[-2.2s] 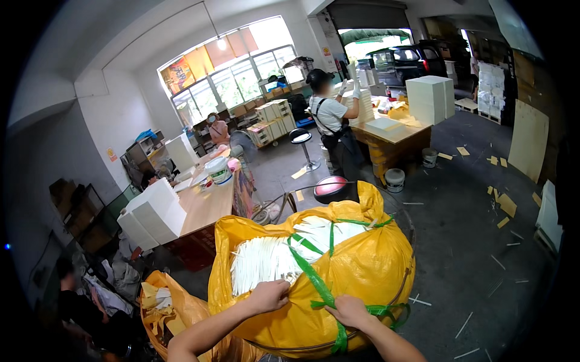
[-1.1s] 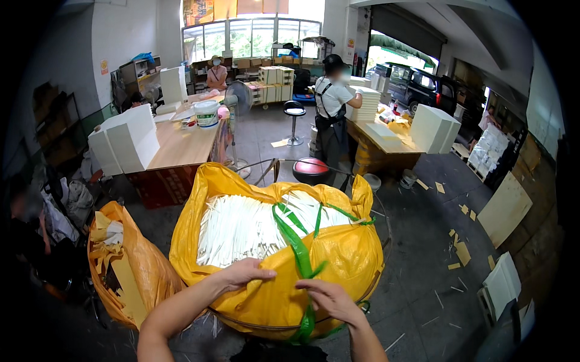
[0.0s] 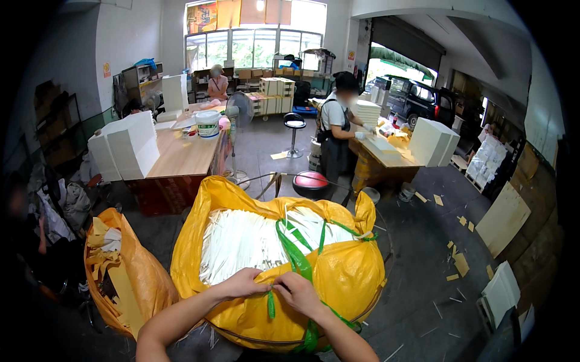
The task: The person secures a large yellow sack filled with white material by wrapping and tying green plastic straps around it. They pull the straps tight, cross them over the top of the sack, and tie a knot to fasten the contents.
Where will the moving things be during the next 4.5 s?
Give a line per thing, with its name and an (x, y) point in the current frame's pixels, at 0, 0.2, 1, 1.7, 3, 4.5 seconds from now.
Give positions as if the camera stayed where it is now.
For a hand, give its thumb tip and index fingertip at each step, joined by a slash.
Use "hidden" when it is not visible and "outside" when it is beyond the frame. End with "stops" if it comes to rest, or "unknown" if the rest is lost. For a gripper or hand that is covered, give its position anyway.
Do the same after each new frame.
large yellow sack of white strips: (279, 262) (281, 260) (288, 265) (267, 260) (267, 260) (276, 260)
green plastic strap: (302, 264) (303, 258) (302, 262) (201, 264) (286, 288) (268, 284)
left hand: (270, 288)/(269, 285) (271, 288)/(270, 276) (269, 279)/(262, 275) (51, 251)/(50, 248) (195, 255)/(201, 249) (225, 224)/(224, 218)
right hand: (276, 287)/(278, 282) (276, 284)/(281, 274) (283, 290)/(285, 281) (205, 225)/(215, 237) (463, 310)/(459, 307) (237, 237)/(240, 236)

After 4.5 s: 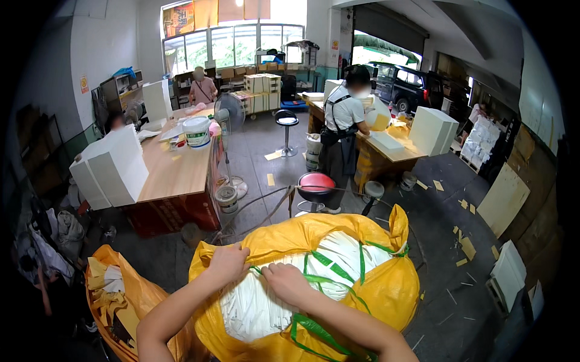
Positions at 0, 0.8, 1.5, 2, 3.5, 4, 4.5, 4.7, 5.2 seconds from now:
large yellow sack of white strips: (306, 288) (306, 290) (305, 289) (304, 289) (306, 286) (307, 291) (314, 306) stops
green plastic strap: (313, 326) (323, 264) (316, 322) (320, 268) (314, 265) (287, 258) (341, 321) (298, 352) outside
left hand: (248, 263)/(245, 256) (255, 254)/(252, 253) (256, 264)/(248, 259) (252, 275)/(254, 272) (255, 258)/(258, 259) (248, 253)/(250, 247) (264, 299)/(270, 292) (242, 324)/(249, 320) (238, 355)/(247, 355)
right hand: (267, 280)/(269, 277) (299, 224)/(294, 228) (260, 230)/(264, 228) (262, 237)/(264, 232) (264, 265)/(263, 260) (277, 295)/(284, 296) (444, 349)/(440, 344) (394, 360)/outside outside

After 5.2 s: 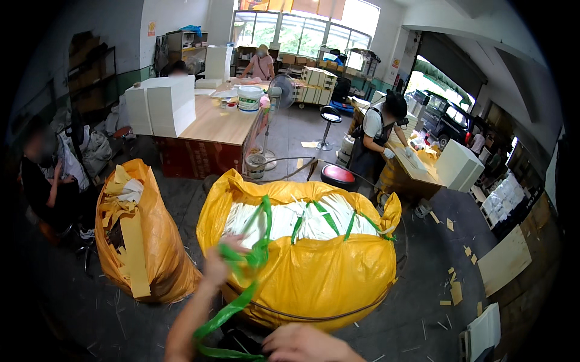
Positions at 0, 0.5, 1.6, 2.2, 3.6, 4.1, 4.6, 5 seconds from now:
large yellow sack of white strips: (299, 249) (292, 246) (304, 246) (295, 252) (288, 232) (295, 234) (294, 235) (295, 230)
green plastic strap: (243, 294) hidden (263, 280) (315, 285) (315, 243) (318, 235) (306, 231) (304, 228)
right hand: (278, 348)/(281, 344) (273, 227)/(285, 226) (251, 338)/(255, 333) outside (276, 250)/(276, 248) (282, 249)/(281, 243) (259, 258)/(257, 252) (260, 266)/(259, 261)

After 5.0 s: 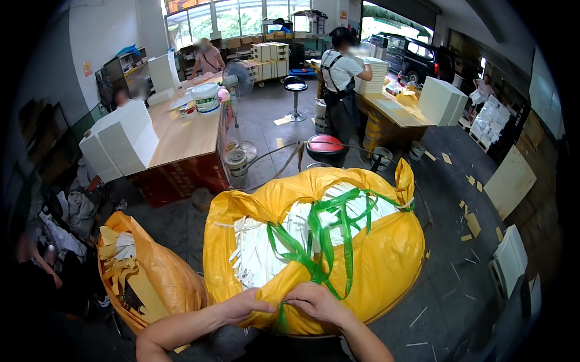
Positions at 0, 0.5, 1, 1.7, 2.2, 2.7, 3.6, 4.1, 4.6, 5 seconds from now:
large yellow sack of white strips: (314, 250) (313, 247) (312, 253) (313, 252) (314, 253) (311, 253) (314, 251) (306, 253) (298, 252) (298, 252)
green plastic strap: (322, 243) (314, 236) (312, 236) (315, 232) (320, 232) (318, 227) (356, 211) (354, 236) (352, 252) (226, 243)
left hand: (273, 305)/(281, 293) (265, 302)/(271, 303) (269, 287)/(271, 281) (270, 291)/(268, 282) (281, 274)/(280, 263) (277, 285)/(279, 277) (255, 308)/(250, 288) (203, 281)/(196, 276) (239, 221)/(240, 231) (166, 219)/(174, 222)
right hand: (290, 301)/(286, 296) (285, 304)/(283, 298) (279, 289)/(276, 283) (279, 286)/(283, 280) (290, 284)/(292, 278) (286, 280)/(294, 281) (474, 16)/(471, 1) unknown

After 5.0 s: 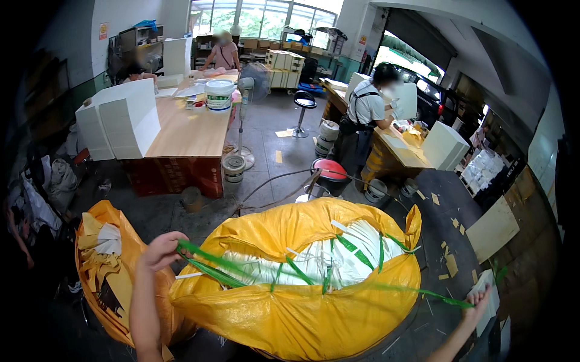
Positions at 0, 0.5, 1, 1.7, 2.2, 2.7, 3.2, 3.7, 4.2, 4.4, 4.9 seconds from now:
green plastic strap: (245, 271) (323, 287) (321, 274) (311, 271) (311, 271) (312, 271) (311, 272) (291, 290) (297, 246) (305, 249) (296, 250)
left hand: (174, 234)/(183, 238) (244, 253)/(245, 247) (228, 253)/(228, 249) (220, 224)/(219, 222) (229, 247)/(226, 243) (240, 269)/(229, 269) (215, 259)/(214, 254) (243, 270)/(239, 265) (235, 265)/(234, 261) (235, 264)/(233, 257) (238, 261)/(244, 258)
right hand: (489, 289)/(486, 284) (448, 279)/(445, 278) (284, 293)/(292, 295) (285, 288)/(290, 289) (288, 286)/(293, 287) (288, 286)/(293, 288) (288, 287)/(293, 289) (287, 258)/(283, 249) (239, 257)/(237, 252) (243, 259)/(240, 254) (264, 280)/(263, 272)

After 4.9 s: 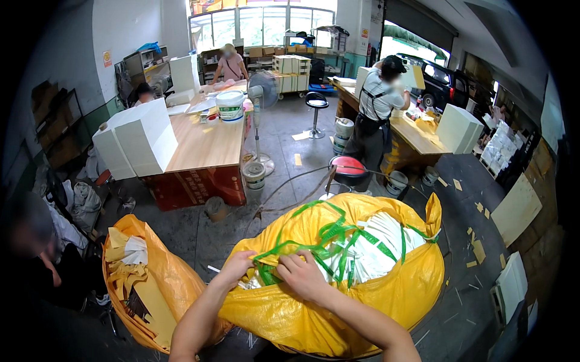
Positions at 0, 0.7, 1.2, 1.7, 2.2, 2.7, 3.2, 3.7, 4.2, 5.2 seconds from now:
large yellow sack of white strips: (333, 273) (334, 273) (335, 276) (337, 286) (337, 286) (337, 286) (341, 275) (346, 273) stops
green plastic strap: (313, 244) (278, 226) (348, 284) (412, 329) (358, 341) outside (299, 346) (305, 333) (348, 306) (271, 317)
left hand: (258, 260)/(264, 257) (253, 249)/(258, 247) (241, 255)/(244, 239) (320, 313)/(309, 317) outside (231, 333)/(220, 323) (273, 308)/(272, 308) (281, 304)/(281, 287) (261, 284)/(259, 276) (278, 273)/(270, 269)
right hand: (284, 276)/(282, 268) (267, 257)/(273, 259) unknown

